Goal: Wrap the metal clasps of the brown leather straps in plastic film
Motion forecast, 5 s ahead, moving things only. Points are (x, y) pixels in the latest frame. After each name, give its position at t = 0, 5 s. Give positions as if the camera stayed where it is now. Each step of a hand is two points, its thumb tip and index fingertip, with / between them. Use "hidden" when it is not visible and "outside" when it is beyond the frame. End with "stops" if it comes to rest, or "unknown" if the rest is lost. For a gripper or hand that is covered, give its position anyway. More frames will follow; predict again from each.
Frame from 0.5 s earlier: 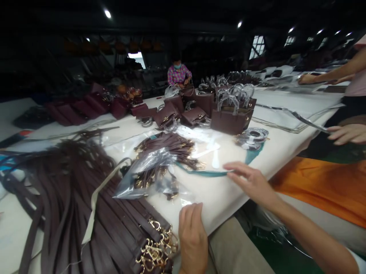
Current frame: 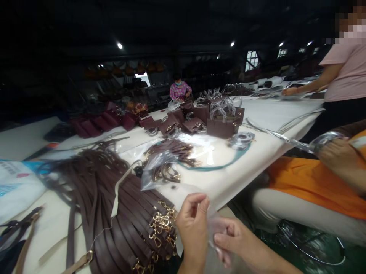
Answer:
clear plastic wrapper: (186, 194) (98, 180)
left hand: (206, 197)/(203, 196) (106, 204)/(99, 205)
right hand: (217, 234)/(204, 226) (172, 92)/(171, 92)

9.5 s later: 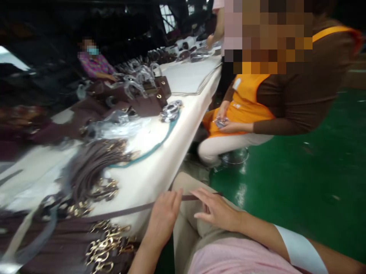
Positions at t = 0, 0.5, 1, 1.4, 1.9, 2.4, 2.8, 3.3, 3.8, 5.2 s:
long brown leather strap: (146, 207) (184, 200) (189, 213) (191, 197) (190, 183) (180, 164) (167, 197) (202, 179) (199, 201) (201, 189)
short brown strap with buckle: hidden hidden hidden hidden hidden outside (49, 187) (164, 241) (185, 231) (185, 220)
left hand: (170, 203)/(181, 190) (167, 205)/(170, 196) (183, 225)/(178, 223) (109, 172)/(113, 169) (117, 159)/(118, 161) outside outside unknown
right hand: (198, 208)/(192, 193) (220, 194)/(211, 189) (195, 217)/(191, 211) (196, 201)/(198, 213) (196, 186)/(196, 193) (173, 167)/(173, 168) (151, 227)/(141, 228) (195, 193)/(187, 206) (200, 231)/(187, 222) (191, 212)/(191, 213)

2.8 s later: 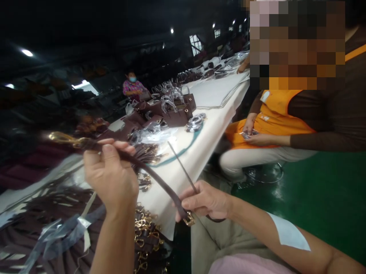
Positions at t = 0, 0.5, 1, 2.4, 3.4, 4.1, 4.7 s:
long brown leather strap: (193, 186) (223, 182) (219, 202) (222, 193) (213, 195) (208, 209) (194, 208)
short brown strap with buckle: (134, 161) (188, 225) (205, 227) (205, 219) (200, 219) (189, 226) (203, 236)
right hand: (182, 203)/(173, 205) (216, 192)/(208, 204) (219, 225)/(207, 218) (212, 212)/(211, 214) (211, 200)/(209, 211) (211, 212)/(211, 214) (200, 201)/(198, 215)

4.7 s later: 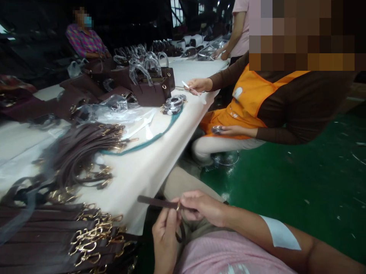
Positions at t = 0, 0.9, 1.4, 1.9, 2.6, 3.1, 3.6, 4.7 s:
long brown leather strap: (172, 205) (176, 205) (171, 203) (213, 190) (215, 199) (217, 218) (202, 230) (199, 204)
short brown strap with buckle: (180, 231) (182, 222) (185, 224) (195, 207) (192, 213) (198, 217) (197, 212) hidden
left hand: (173, 209)/(176, 200) (154, 214)/(157, 203) (182, 204)/(181, 193) (197, 206)/(198, 194) (199, 207)/(194, 195) (204, 210)/(201, 201) (205, 210)/(200, 197) (177, 221)/(182, 219)
right hand: (180, 196)/(176, 210) (204, 193)/(194, 182) (201, 202)/(196, 193) (206, 191)/(205, 196) (204, 205)/(206, 209) (209, 218)/(209, 223) (217, 213)/(204, 209) (212, 201)/(206, 197)

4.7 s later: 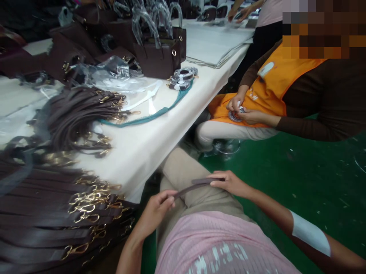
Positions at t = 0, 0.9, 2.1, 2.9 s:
long brown leather strap: (197, 185) (184, 204) (193, 189) (185, 192)
left hand: (174, 197)/(178, 195) (170, 213)/(170, 209) (179, 200)/(179, 194) (171, 201)/(173, 195)
right hand: (210, 184)/(204, 179) (172, 223)/(168, 215) (202, 214)/(194, 211) (198, 191)/(196, 191)

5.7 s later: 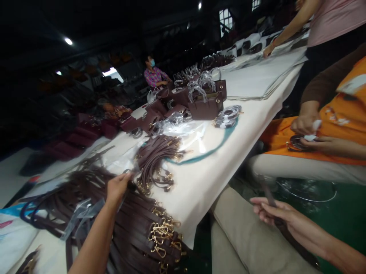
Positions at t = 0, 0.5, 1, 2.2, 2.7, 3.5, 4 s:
long brown leather strap: (277, 217) hidden (364, 208) (262, 214) (288, 243) (286, 219) (285, 220)
clear plastic film sleeve: (129, 169) outside (271, 252) (224, 219) (244, 245) (235, 216) (229, 216)

